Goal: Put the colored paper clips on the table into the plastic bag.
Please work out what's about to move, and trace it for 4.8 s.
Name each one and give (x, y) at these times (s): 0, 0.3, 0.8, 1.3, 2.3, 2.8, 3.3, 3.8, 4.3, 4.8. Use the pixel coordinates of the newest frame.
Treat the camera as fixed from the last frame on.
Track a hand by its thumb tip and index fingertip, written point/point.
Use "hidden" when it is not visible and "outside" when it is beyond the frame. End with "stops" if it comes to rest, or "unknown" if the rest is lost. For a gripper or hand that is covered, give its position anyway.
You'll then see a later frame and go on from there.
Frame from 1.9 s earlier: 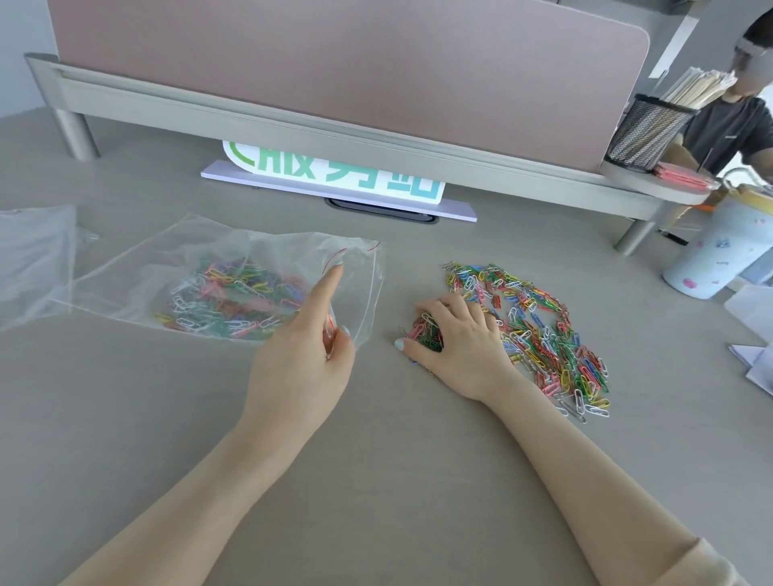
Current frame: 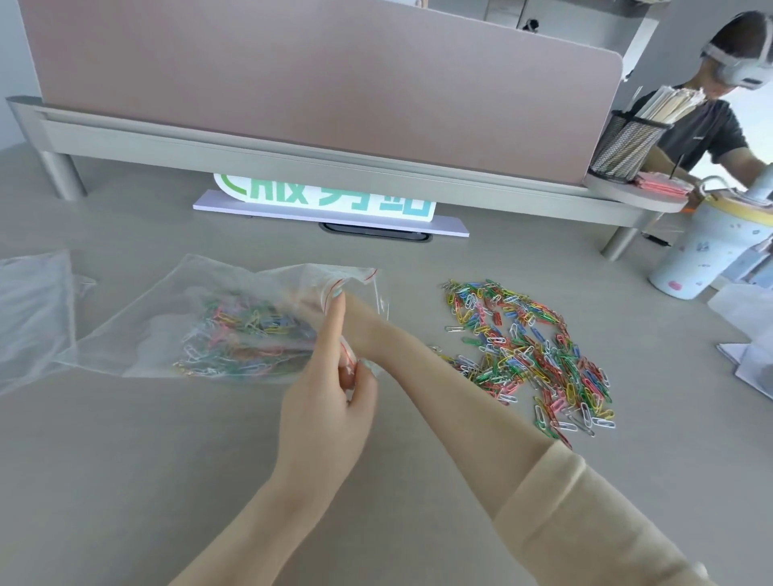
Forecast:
clear plastic zip bag: (242, 321) (253, 328) (268, 327) (263, 327) (244, 327) (229, 323) (268, 305) (306, 317) (308, 307) (306, 308)
pile of colored paper clips: (531, 350) (531, 350) (530, 346) (531, 347) (535, 353) (535, 353) (535, 353) (535, 353) (502, 349) (520, 359)
left hand: (360, 367)/(350, 289) (364, 370)/(355, 290) (368, 372)/(366, 298) (370, 376)/(368, 302) (366, 373)/(349, 287) (360, 357)/(350, 292) (332, 344)/(348, 294) (338, 361)/(328, 288) (316, 333)/(290, 271) (328, 326)/(304, 266)
right hand: (331, 311)/(337, 313) (409, 336)/(408, 316) (442, 361)/(465, 334) (452, 343)/(460, 338) (364, 308)/(376, 333) unknown

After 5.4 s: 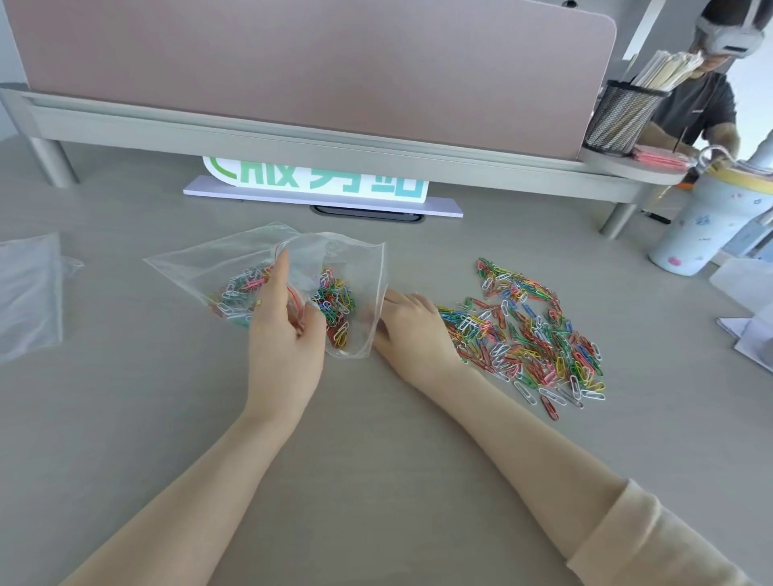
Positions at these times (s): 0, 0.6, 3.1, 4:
clear plastic zip bag: (284, 280) (289, 283) (277, 272) (303, 291)
left hand: (305, 304)/(281, 240) (312, 304)/(290, 244) (328, 316)/(330, 266) (339, 321)/(346, 283)
right hand: (373, 318)/(379, 328) (397, 324)/(419, 297) (321, 295)/(315, 292) (506, 332)/(521, 310)

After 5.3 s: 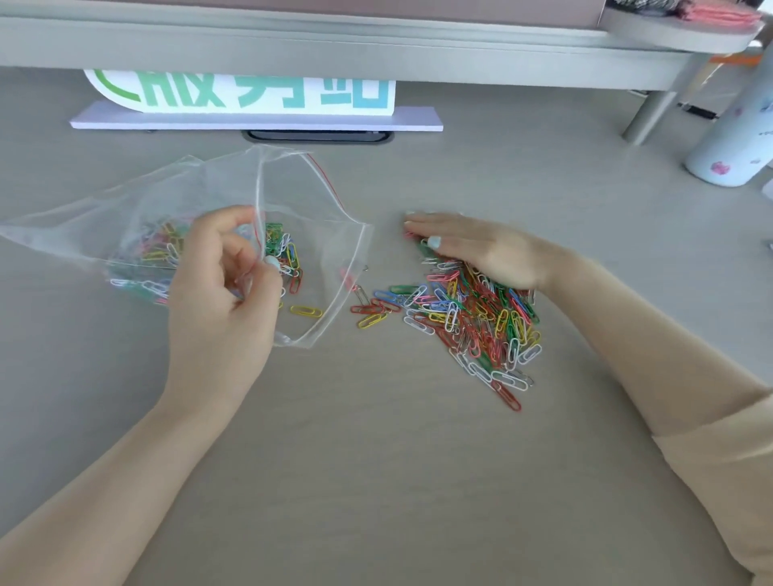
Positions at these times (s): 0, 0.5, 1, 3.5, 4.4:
clear plastic zip bag: (211, 230) (182, 248) (165, 258) (108, 257) (154, 265)
pile of colored paper clips: (469, 304) (468, 303) (439, 325) (442, 322) (436, 326)
left hand: (267, 263)/(269, 225) (265, 271)/(268, 221) (250, 288)/(250, 247) (228, 317)/(234, 265) (232, 308)/(261, 251)
right hand: (429, 244)/(406, 228) (544, 240)/(538, 229) (436, 298)/(455, 244) (271, 242)/(267, 232) (384, 265)/(398, 248)

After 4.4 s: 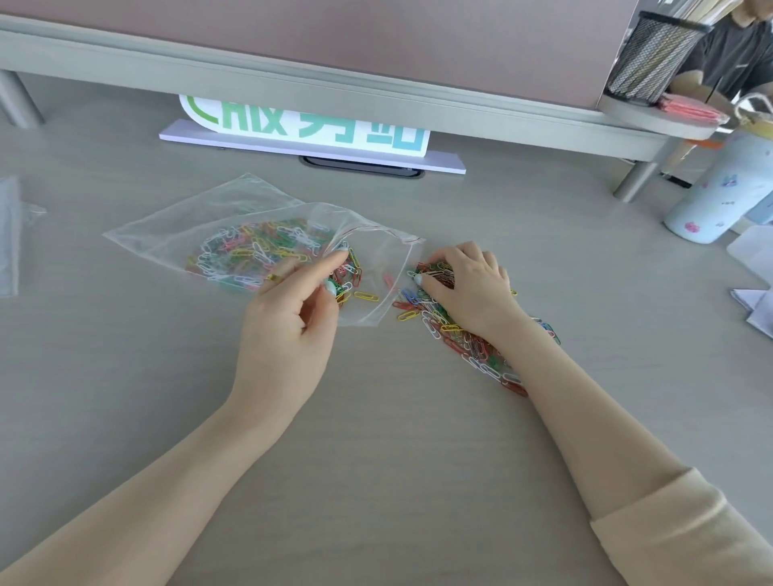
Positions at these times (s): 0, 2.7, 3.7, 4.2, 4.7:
clear plastic zip bag: (272, 245) (238, 228) (263, 234) (265, 237) (265, 244)
pile of colored paper clips: (465, 320) (501, 324) (482, 324) (473, 330) (466, 331)
left hand: (321, 284)/(346, 245) (325, 290)/(325, 221) (294, 260)/(304, 227) (300, 267)/(310, 233) (310, 272)/(321, 243)
right hand: (420, 273)/(430, 262) (331, 238)/(334, 260) (384, 296)/(372, 286) (427, 310)/(431, 313) (420, 321)/(428, 274)

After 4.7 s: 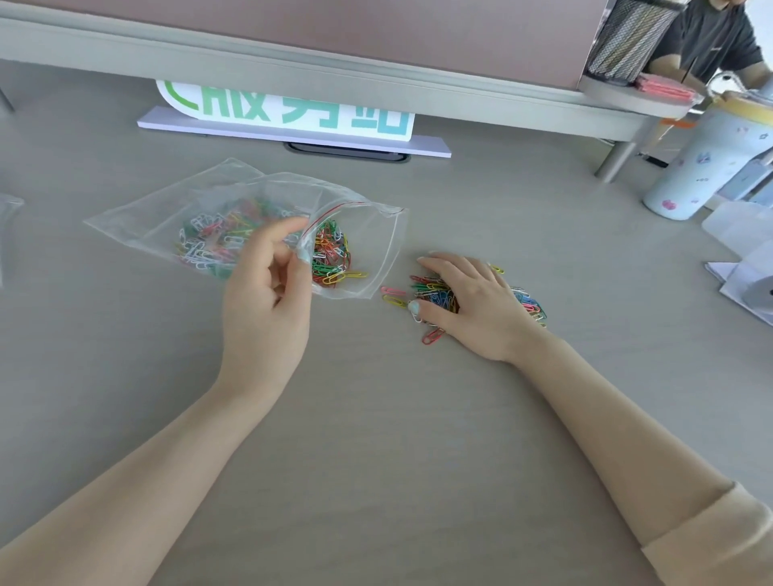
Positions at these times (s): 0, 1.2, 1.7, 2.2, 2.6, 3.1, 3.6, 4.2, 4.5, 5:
clear plastic zip bag: (256, 226) (247, 226) (226, 212) (230, 217) (246, 218) (257, 220) (256, 223) stops
pile of colored paper clips: (457, 304) (439, 300) (466, 300) (466, 300) (466, 300) (495, 307) (477, 309) (453, 309) (454, 307) (447, 312)
left hand: (302, 253)/(312, 224) (306, 257)/(319, 224) (306, 258)/(319, 215) (307, 257)/(321, 213) (246, 240)/(258, 207) (271, 244)/(283, 210) (295, 250)/(305, 221) (302, 249)/(311, 223) stops
right hand: (411, 301)/(418, 255) (436, 251)/(447, 276) unknown

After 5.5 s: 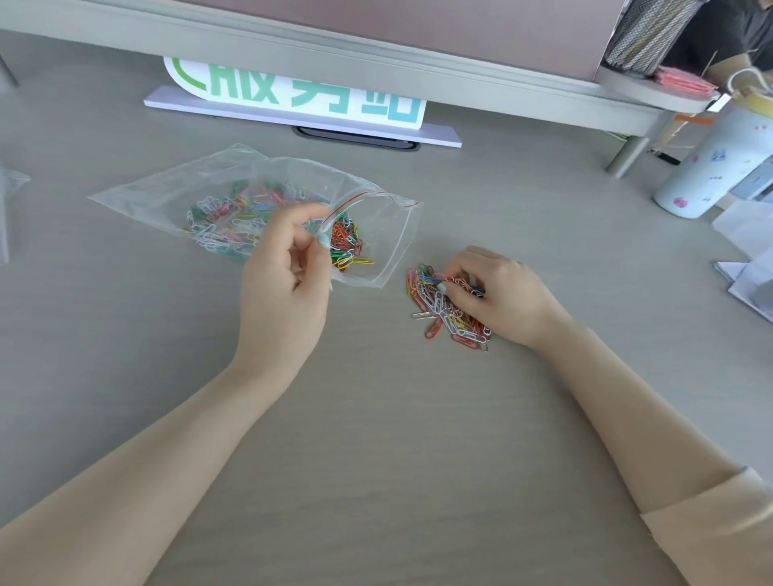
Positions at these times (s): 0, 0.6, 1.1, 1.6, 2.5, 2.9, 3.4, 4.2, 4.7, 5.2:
clear plastic zip bag: (266, 211) (257, 208) (248, 200) (247, 203) (270, 220) (270, 215) (273, 211) (255, 210) (242, 195) (242, 191)
pile of colored paper clips: (451, 304) (462, 304) (507, 305) (507, 305) (450, 310) (430, 301) (445, 299) (464, 292) (481, 295) (481, 295)
right hand: (446, 283)/(451, 286) (462, 243)/(465, 266) unknown

